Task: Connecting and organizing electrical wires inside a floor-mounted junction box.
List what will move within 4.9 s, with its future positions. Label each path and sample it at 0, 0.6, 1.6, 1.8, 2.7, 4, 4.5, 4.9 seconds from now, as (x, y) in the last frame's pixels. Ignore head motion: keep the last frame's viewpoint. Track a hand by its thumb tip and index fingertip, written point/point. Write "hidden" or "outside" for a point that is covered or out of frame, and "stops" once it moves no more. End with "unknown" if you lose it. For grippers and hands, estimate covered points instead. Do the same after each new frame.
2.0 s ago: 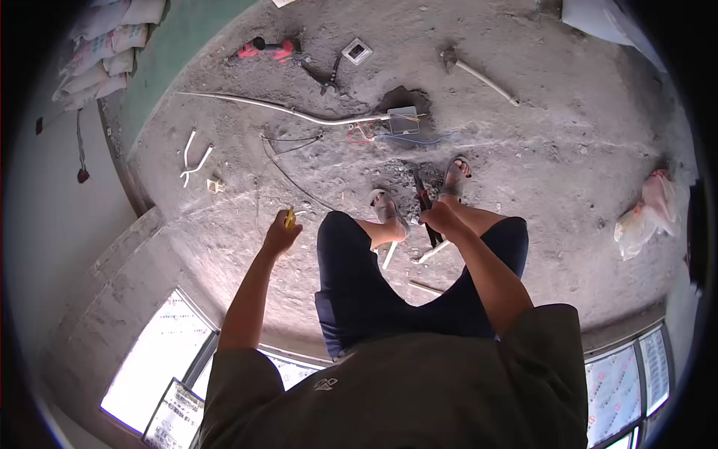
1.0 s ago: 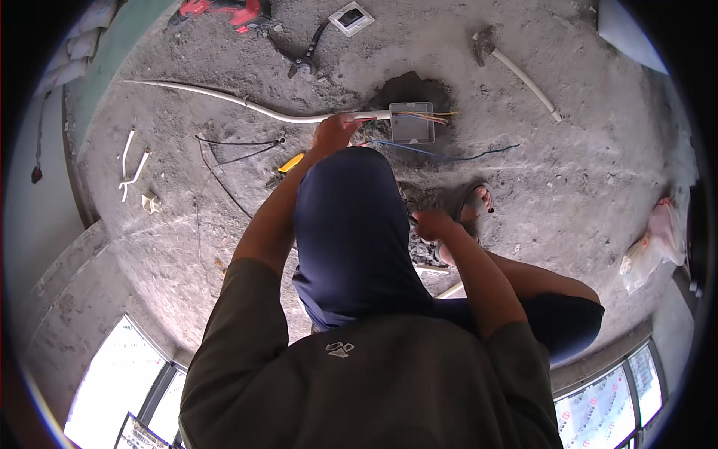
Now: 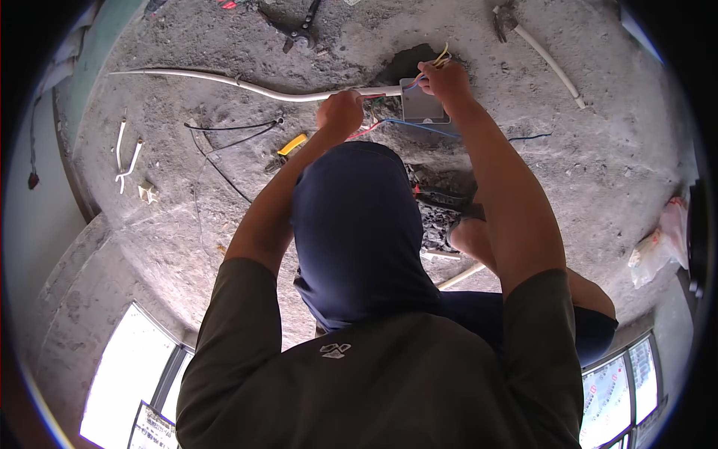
black and red pliers: (438, 199) (438, 199) (438, 199) (438, 199) (438, 199) (439, 219) (441, 156) (441, 120)
bundle of red, blue and yellow wires: (427, 71) (426, 73) (426, 74) (425, 74) (425, 73) (434, 87) stops
right hand: (419, 64)/(420, 71) (417, 68)/(418, 73) (417, 68)/(416, 72) (416, 71)/(417, 75) (416, 66)/(419, 74) (413, 196)/(412, 196) (428, 111)/(434, 112) (441, 129)/(441, 134)

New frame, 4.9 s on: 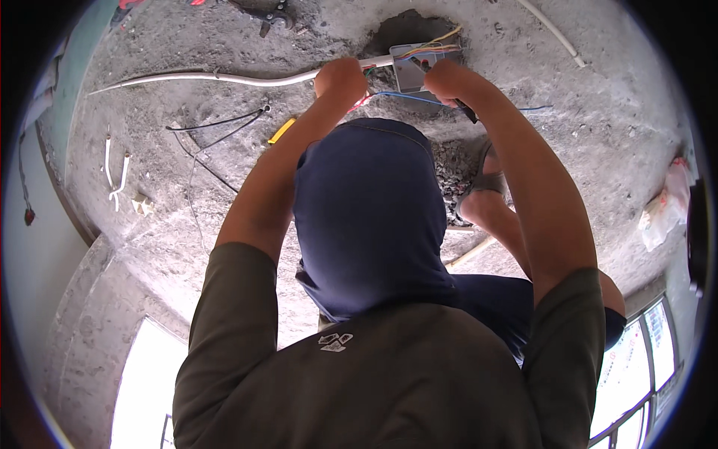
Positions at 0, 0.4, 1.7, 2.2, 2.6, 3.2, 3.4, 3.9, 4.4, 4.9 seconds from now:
black and red pliers: (440, 85) (429, 89) (406, 78) (424, 102) (431, 96) (423, 63) (431, 101) (424, 95) (415, 93) (408, 86)
bundle of red, blue and yellow wires: (427, 48) (427, 48) (431, 49) (433, 53) (433, 53) (416, 38) (430, 53) stops
right hand: (440, 96)/(441, 101) (443, 101)/(443, 98) (407, 97)/(408, 95) (413, 106)/(417, 106) (421, 101)/(424, 99) (407, 59)/(405, 58) (428, 97)/(424, 97) (421, 98)/(424, 100) (410, 103)/(413, 100) (403, 101)/(400, 107)

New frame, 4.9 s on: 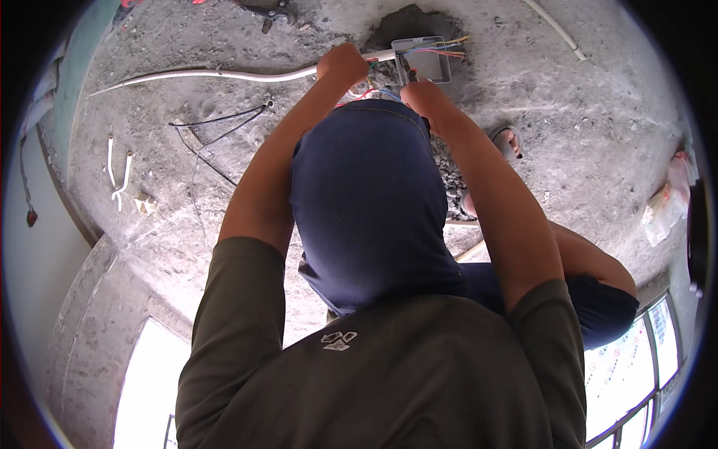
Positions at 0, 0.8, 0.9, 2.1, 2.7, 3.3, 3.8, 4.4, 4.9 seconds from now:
black and red pliers: (411, 80) (409, 79) (411, 78) (428, 96) (416, 93) (410, 84) (414, 82) (412, 74) (413, 81)
right hand: (405, 95)/(403, 101) (407, 101)/(401, 96) (408, 101)/(402, 96) (417, 104)/(418, 110) (405, 101)/(407, 108) (401, 109)/(405, 116) (402, 89)/(406, 99) (401, 99)/(403, 105) (403, 92)/(406, 97)

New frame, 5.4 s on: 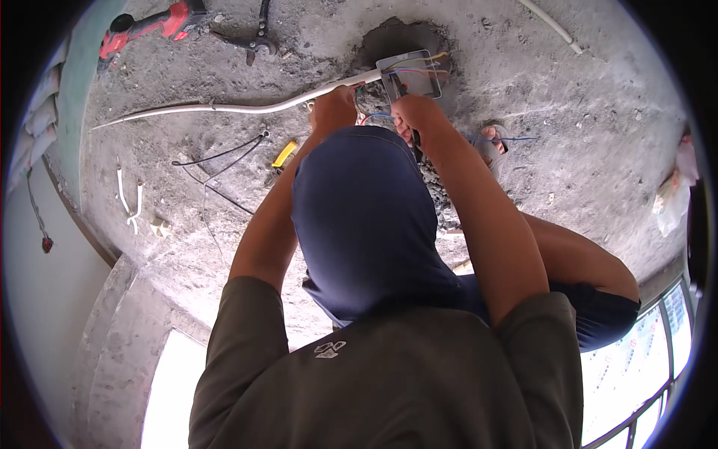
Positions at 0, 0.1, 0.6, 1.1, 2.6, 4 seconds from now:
black and red pliers: (404, 101) (398, 101) (407, 95) (408, 105) (405, 97) (425, 112)
right hand: (391, 111)/(398, 117) (390, 112)/(399, 117) (394, 112)/(403, 114) (393, 110)/(399, 117) (388, 106)/(396, 113) (410, 113)/(416, 120)

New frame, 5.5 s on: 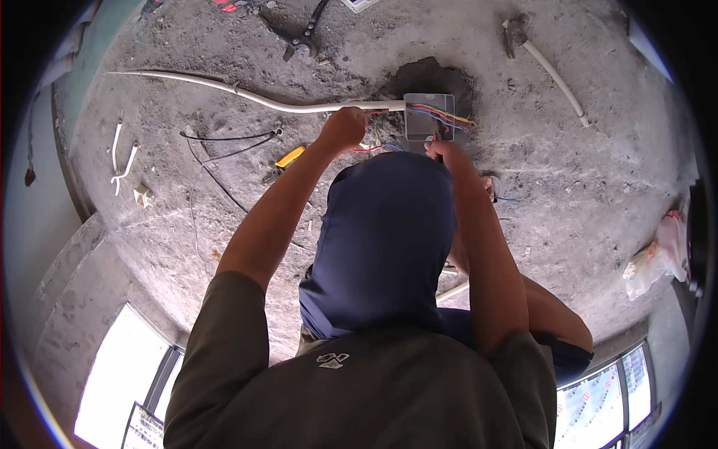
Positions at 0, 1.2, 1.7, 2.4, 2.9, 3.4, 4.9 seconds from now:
black and red pliers: (438, 136) (426, 133) (434, 138) (434, 135) (433, 135) (431, 139) (452, 148)
left hand: (362, 118)/(363, 128) (366, 114)/(370, 117) (370, 108)/(378, 119) (375, 121)/(378, 123) (373, 122)/(370, 123) (369, 124)/(367, 121) (382, 116)/(375, 122)
right hand: (429, 148)/(434, 156) (418, 149)/(424, 158) (429, 146)/(430, 147) (426, 146)/(422, 149) (423, 141)/(420, 144) (421, 149)/(425, 152) (447, 160)/(442, 158)

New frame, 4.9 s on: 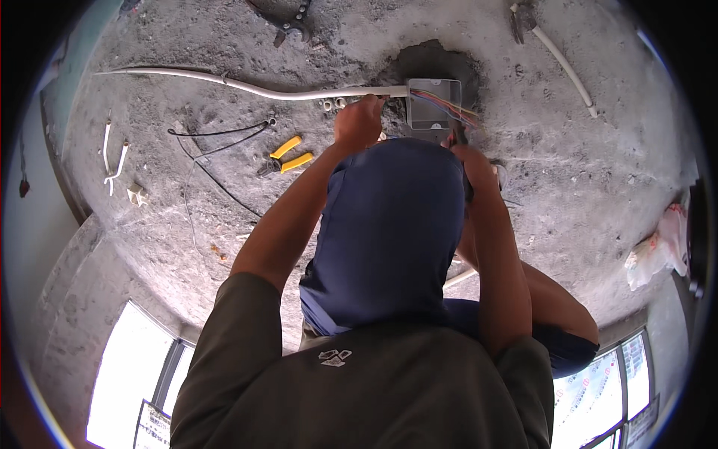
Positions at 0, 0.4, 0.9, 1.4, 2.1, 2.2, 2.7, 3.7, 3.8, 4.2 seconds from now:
black and red pliers: (459, 137) (467, 155) (467, 153) (479, 164) (473, 147) (471, 154) (478, 156) (486, 156) stops
left hand: (382, 102)/(374, 108) (371, 94)/(371, 106) (391, 93)/(384, 96) (374, 103)/(369, 108) stops
right hand: (453, 150)/(447, 147) (456, 156)/(451, 147) (458, 149)/(454, 145) (462, 157)/(459, 158) (460, 152)/(452, 160) (460, 158)/(454, 163) (467, 155)/(465, 154) (475, 170)/(472, 163) stops

